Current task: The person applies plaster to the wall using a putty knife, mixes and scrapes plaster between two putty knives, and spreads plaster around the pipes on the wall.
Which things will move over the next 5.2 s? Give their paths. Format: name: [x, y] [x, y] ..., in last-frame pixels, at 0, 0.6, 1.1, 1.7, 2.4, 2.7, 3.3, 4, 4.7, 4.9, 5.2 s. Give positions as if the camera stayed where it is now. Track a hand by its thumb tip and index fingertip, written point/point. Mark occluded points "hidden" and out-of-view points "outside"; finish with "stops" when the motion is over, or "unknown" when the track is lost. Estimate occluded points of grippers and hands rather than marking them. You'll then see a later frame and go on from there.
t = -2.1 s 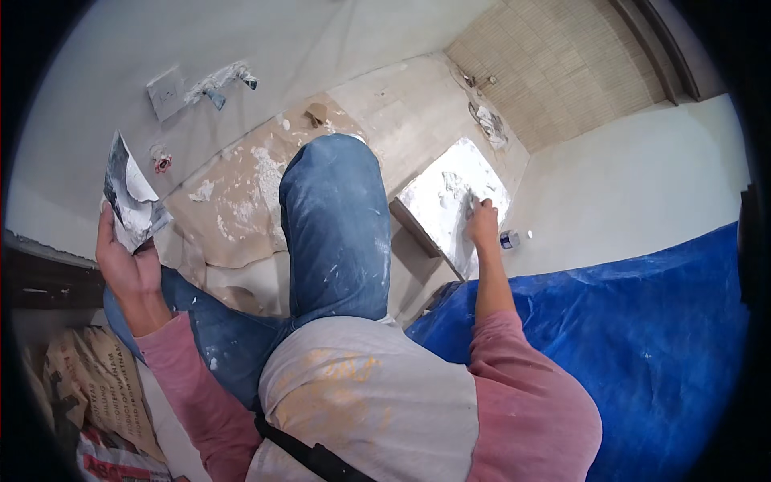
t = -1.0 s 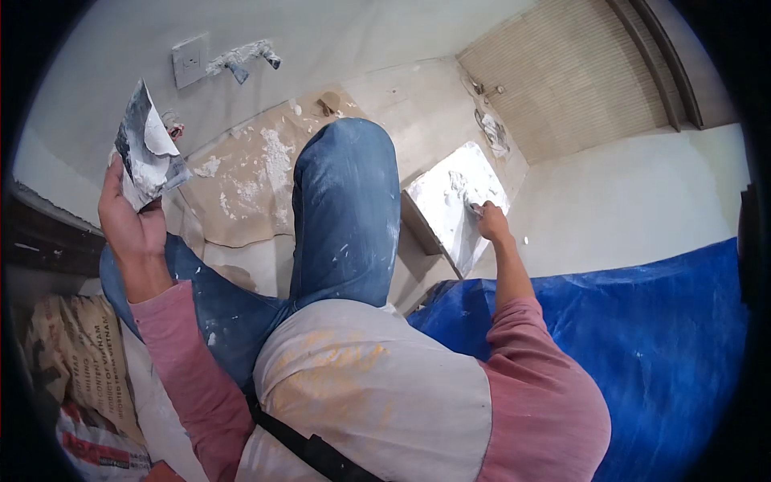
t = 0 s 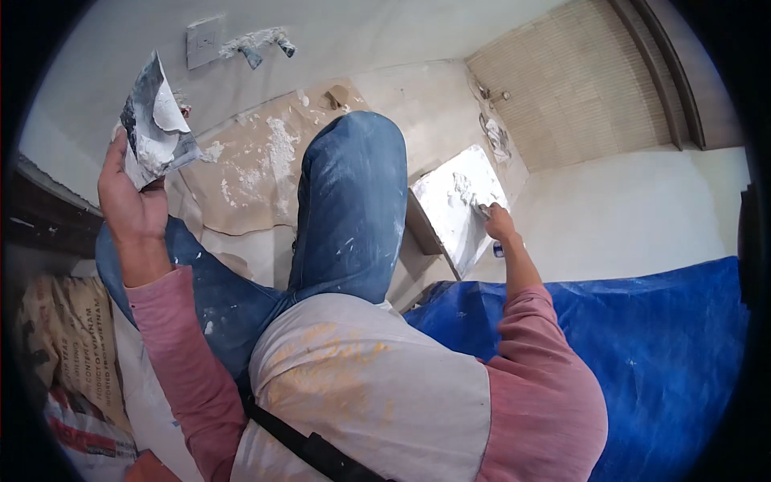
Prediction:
wide metal putty knife loaded with plaster: [155, 127] [156, 125] [151, 127] [152, 128] [157, 123] [155, 125] [225, 127] [171, 135] [175, 133] [174, 135] [163, 133]
wide metal putty knife smeared with plaster: [483, 211] [479, 220] [477, 209] [467, 219] [485, 209] [479, 226] [468, 83] [218, 133] [242, 83] [219, 116] [260, 112]
left hand: [120, 132]/[134, 113] [120, 132]/[132, 116] [115, 138]/[126, 121] [115, 135]/[127, 117] [119, 134]/[132, 117] [117, 135]/[130, 118] [183, 122]/[191, 103] [145, 153]/[148, 138] [142, 152]/[140, 139] [139, 155]/[148, 144] [123, 149]/[129, 136]
right hand: [489, 219]/[484, 207] [490, 224]/[483, 215] [486, 217]/[472, 204] [480, 230]/[465, 216] [493, 216]/[481, 206] [484, 229]/[483, 222] [483, 87]/[471, 76] [228, 144]/[182, 114] [255, 96]/[249, 82] [233, 135]/[217, 101] [279, 131]/[250, 107]

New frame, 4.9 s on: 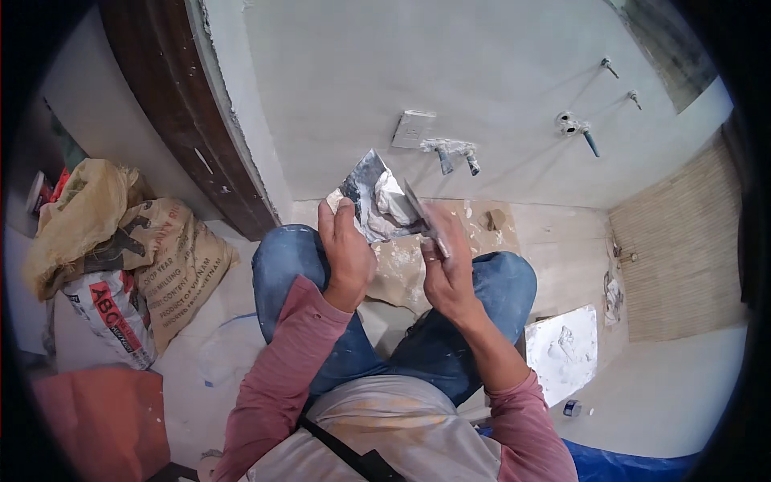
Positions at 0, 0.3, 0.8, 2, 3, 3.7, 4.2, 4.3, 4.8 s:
wide metal putty knife loaded with plaster: [375, 201] [370, 197] [389, 239] [372, 216] [366, 242] [366, 259] [320, 227] [319, 221] [356, 151]
wide metal putty knife smeared with plaster: [424, 217] [448, 223] [410, 227] [462, 206] [420, 228] [412, 268] [484, 209] [496, 183] [516, 145]
left hand: [342, 199]/[349, 194] [333, 188]/[340, 181] [386, 200]/[391, 206] [347, 199]/[360, 193] [343, 219]/[356, 210] [355, 227]/[368, 223] [293, 207]/[308, 197] [293, 200]/[309, 191] [349, 113]/[362, 112]
right hand: [428, 236]/[427, 205] [456, 244]/[443, 216] [418, 244]/[413, 229] [475, 229]/[469, 201] [438, 230]/[424, 215] [445, 296]/[405, 292] [515, 211]/[496, 190] [524, 183]/[501, 162] [545, 83]/[518, 73]

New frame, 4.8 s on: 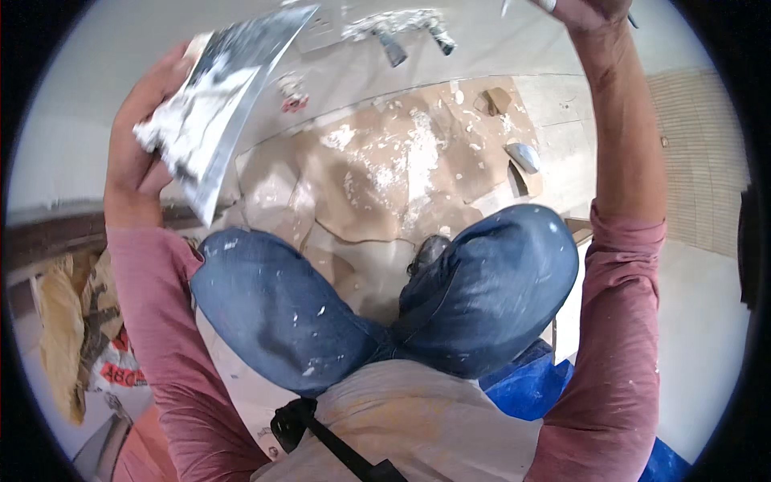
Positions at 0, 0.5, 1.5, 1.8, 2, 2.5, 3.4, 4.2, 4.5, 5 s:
wide metal putty knife loaded with plaster: [220, 106] [255, 121] [196, 103] [196, 108] [185, 99] [172, 122] [297, 125] [313, 117] stops
wide metal putty knife smeared with plaster: [524, 5] [462, 100] [543, 98] [568, 99] [531, 94] [408, 108] [401, 95] [410, 97] [424, 70] [415, 96]
left hand: [172, 68]/[208, 43] [242, 59]/[255, 63] [186, 55]/[212, 57] [175, 61]/[207, 61] [166, 54]/[200, 56] [165, 83]/[185, 79] [285, 91]/[307, 85] [296, 87]/[315, 82] stops

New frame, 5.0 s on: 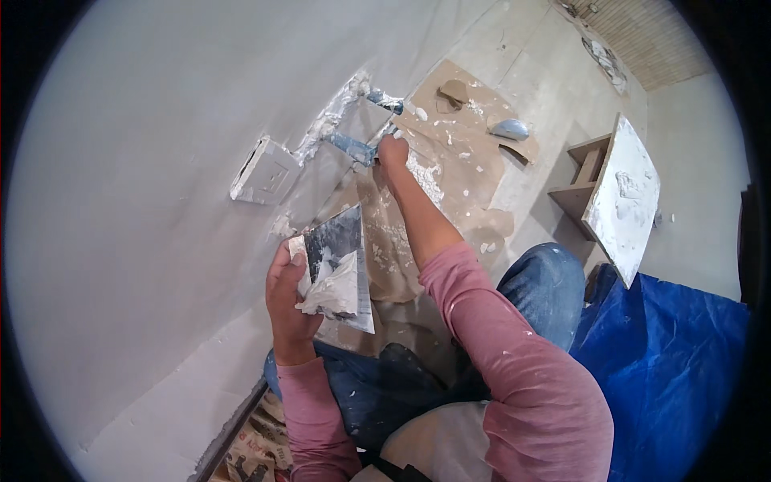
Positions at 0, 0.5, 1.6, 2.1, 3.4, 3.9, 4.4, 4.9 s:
wide metal putty knife loaded with plaster: [334, 268] [344, 261] [334, 259] [334, 263] [321, 265] [318, 262] [319, 261] [327, 254]
wide metal putty knife smeared with plaster: [383, 137] [395, 121] [385, 134] [387, 154] [366, 156] [375, 160] [383, 150] [392, 158]
left hand: [298, 256]/[311, 231] [311, 247]/[321, 223] [300, 248]/[313, 226] [299, 253]/[310, 231] [287, 255]/[301, 228] [282, 253]/[298, 228] [284, 252]/[297, 227] [295, 248]/[303, 223]
right hand: [385, 135]/[386, 140] [394, 119]/[393, 120] [393, 122]/[391, 129] [387, 151]/[388, 147] [373, 149]/[373, 153] [385, 154]/[385, 157] [392, 149]/[393, 152] [413, 155]/[407, 154]

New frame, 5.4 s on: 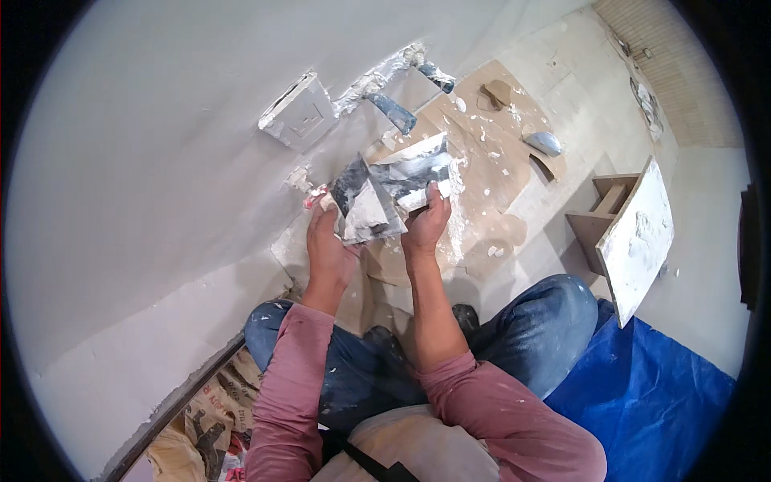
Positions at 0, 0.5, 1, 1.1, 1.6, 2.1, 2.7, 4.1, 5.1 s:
wide metal putty knife loaded with plaster: [365, 205] [392, 220] [399, 223] [405, 221] [391, 220] [390, 215] [393, 222] [327, 204] [335, 207]
wide metal putty knife smeared with plaster: [417, 170] [387, 173] [401, 171] [410, 167] [396, 169] [397, 162] [402, 172] [399, 142] [397, 142]
left hand: [333, 203]/[342, 189] [365, 210]/[376, 206] [371, 213]/[382, 203] [375, 211]/[388, 202] [357, 213]/[368, 205] [359, 210]/[368, 197] [361, 213]/[372, 202] [286, 206]/[295, 189] [296, 204]/[305, 183]
right hand: [436, 186]/[426, 179] [418, 210]/[400, 202] [394, 141]/[401, 148] [400, 141]/[405, 150] [396, 157]/[395, 166] [437, 152]/[438, 153] [474, 160]/[485, 152] [403, 136]/[404, 137] [406, 133]/[407, 137]

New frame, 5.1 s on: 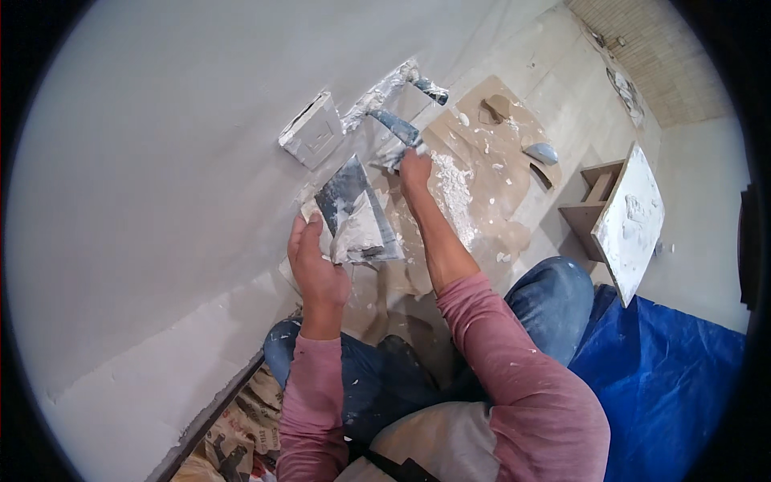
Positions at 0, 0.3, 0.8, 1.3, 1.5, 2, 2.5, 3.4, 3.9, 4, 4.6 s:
wide metal putty knife loaded with plaster: [352, 217] [353, 215] [356, 216] [350, 216] [351, 215] [353, 212] [348, 217] [358, 216] [383, 221] [386, 226] [386, 230]
wide metal putty knife smeared with plaster: [398, 154] [392, 151] [382, 150] [382, 155] [382, 149] [387, 154] [377, 163] [398, 115] [428, 148] [442, 157] [434, 237]
right hand: [405, 145]/[406, 149] [405, 143]/[403, 150] [393, 145]/[395, 148] [398, 142]/[400, 151] [401, 131]/[401, 139] [403, 144]/[403, 150] [389, 158]/[393, 155] [396, 130]/[399, 124] [441, 138]/[451, 144] [439, 150]/[456, 151] [462, 254]/[419, 232]

